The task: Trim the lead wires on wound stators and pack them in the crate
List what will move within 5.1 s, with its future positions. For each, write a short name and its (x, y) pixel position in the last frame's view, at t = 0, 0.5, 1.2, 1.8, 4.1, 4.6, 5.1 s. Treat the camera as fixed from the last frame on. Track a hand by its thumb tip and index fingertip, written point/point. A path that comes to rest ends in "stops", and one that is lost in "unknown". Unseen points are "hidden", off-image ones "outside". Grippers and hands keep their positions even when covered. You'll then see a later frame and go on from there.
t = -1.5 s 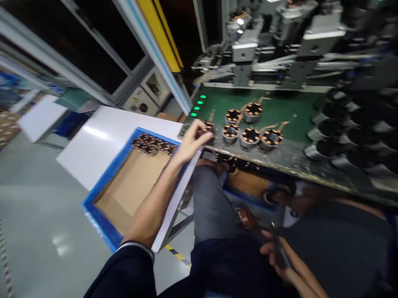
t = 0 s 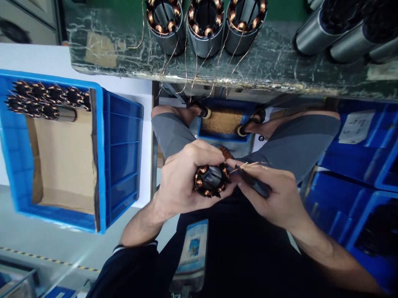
copper-wound stator: (211, 180) (234, 177) (238, 178) (243, 177) (70, 117) (66, 114) (66, 114)
copper-wound stator: (166, 23) (166, 23) (166, 23) (166, 23) (166, 23) (143, 28) (213, 167)
wire cutters with teal handles: (252, 181) (241, 149) (289, 201) (283, 196) hidden (254, 178) (261, 182)
left hand: (235, 184)/(226, 164) (246, 198)/(249, 166) (261, 210)/(257, 187) (271, 204)/(247, 176) (74, 107)/(24, 93) (168, 34)/(153, 43) (250, 175)/(222, 170)
right hand: (238, 184)/(228, 165) (235, 175)/(231, 165) (286, 201)/(257, 172) (287, 192)/(253, 169) unknown

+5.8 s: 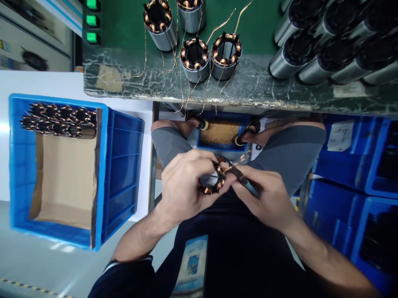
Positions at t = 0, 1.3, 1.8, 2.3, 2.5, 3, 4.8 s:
copper-wound stator: (211, 178) (227, 183) (229, 183) (235, 179) (240, 184) (240, 180) (88, 134)
wire cutters with teal handles: (241, 177) (269, 201) (266, 199) (264, 193) (265, 193) (262, 186) (234, 179)
left hand: (232, 178)/(210, 178) (246, 211)/(241, 189) (255, 211)/(243, 190) (248, 198)/(240, 177) (254, 203)/(244, 184) (255, 199)/(251, 188) (148, 108)/(120, 81)
right hand: (231, 183)/(220, 171) (274, 201)/(239, 178) (275, 198)/(243, 178) (269, 193)/(240, 172) (272, 191)/(242, 169) (265, 185)/(237, 162) (231, 186)/(222, 178)

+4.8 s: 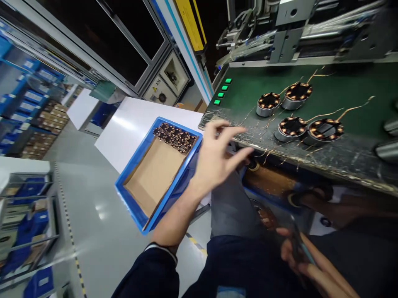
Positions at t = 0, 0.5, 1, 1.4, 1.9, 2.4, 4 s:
copper-wound stator: (291, 129) (289, 179) (290, 234) (289, 234) (291, 235) (300, 245) (319, 246)
wire cutters with teal handles: (300, 244) (329, 265) (339, 269) (335, 263) (300, 209) (352, 275) (356, 268)
left hand: (252, 152)/(243, 134) (309, 192)/(295, 184) (331, 259)/(281, 242) (330, 259)/(289, 245) (314, 265)/(305, 233) outside/(341, 283) (345, 284)/(331, 257)
right hand: (297, 251)/(280, 234) (322, 271)/(306, 233) (318, 277)/(308, 230) (315, 268)/(303, 231) (307, 223)/(292, 229) (309, 280)/(313, 257) (362, 275)/(320, 227)

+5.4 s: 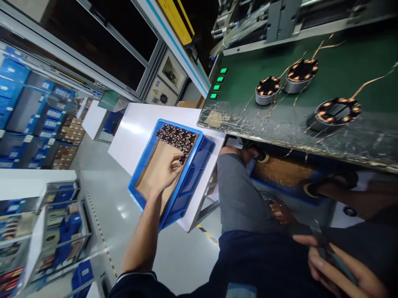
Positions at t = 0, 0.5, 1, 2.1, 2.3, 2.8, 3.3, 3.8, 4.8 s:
copper-wound stator: hidden (266, 91) (300, 213) (289, 217) (306, 232) (325, 253) (331, 245) (351, 250) (372, 261)
wire cutters with teal handles: hidden (332, 263) (358, 264) (307, 215) (320, 212) outside outside outside outside
left hand: (188, 166)/(184, 162) (283, 101)/(263, 77) (351, 249)/(306, 193) (318, 239)/(298, 204) (325, 266)/(318, 227) outside/(371, 295) outside/(347, 257) (365, 277)/(343, 243) outside/(377, 278)

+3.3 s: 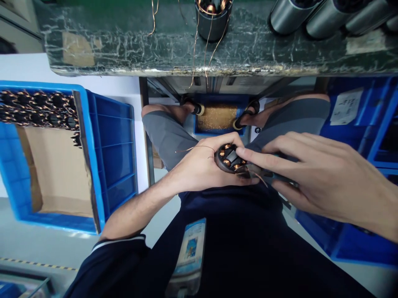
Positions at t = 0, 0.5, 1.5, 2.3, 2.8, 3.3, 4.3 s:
copper-wound stator: (231, 158) (245, 154) (255, 155) (228, 179) (28, 155) (63, 136) (63, 136)
copper-wound stator: (213, 17) (213, 17) (213, 17) (213, 17) (213, 17) (213, 17) (201, 158)
wire cutters with teal handles: (267, 173) (270, 167) (276, 153) (246, 164) hidden hidden (254, 163)
left hand: (259, 183)/(241, 161) (253, 167)/(240, 152) (268, 168)/(257, 164) (228, 190)/(227, 182) (51, 155)/(45, 158) (66, 128)/outside (243, 162)/(201, 168)
right hand: (276, 171)/(241, 153) (272, 164)/(240, 142) (278, 154)/(248, 128) (241, 196)/(236, 176) unknown

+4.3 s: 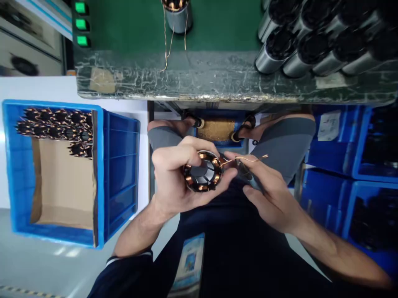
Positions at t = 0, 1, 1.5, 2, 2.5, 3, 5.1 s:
copper-wound stator: (202, 171) (215, 167) (236, 169) (234, 174) (234, 174) (237, 167) (45, 163)
wire cutters with teal handles: (248, 175) (223, 149) (244, 165) (274, 187) (270, 186) (269, 181) hidden
left hand: (237, 175)/(202, 179) (230, 173)/(218, 160) (247, 196)/(248, 179) (261, 202)/(246, 184) (263, 201)/(246, 179) (262, 189)/(240, 166) (76, 166)/(63, 175)
right hand: (243, 186)/(227, 155) (222, 157)/(217, 161) unknown

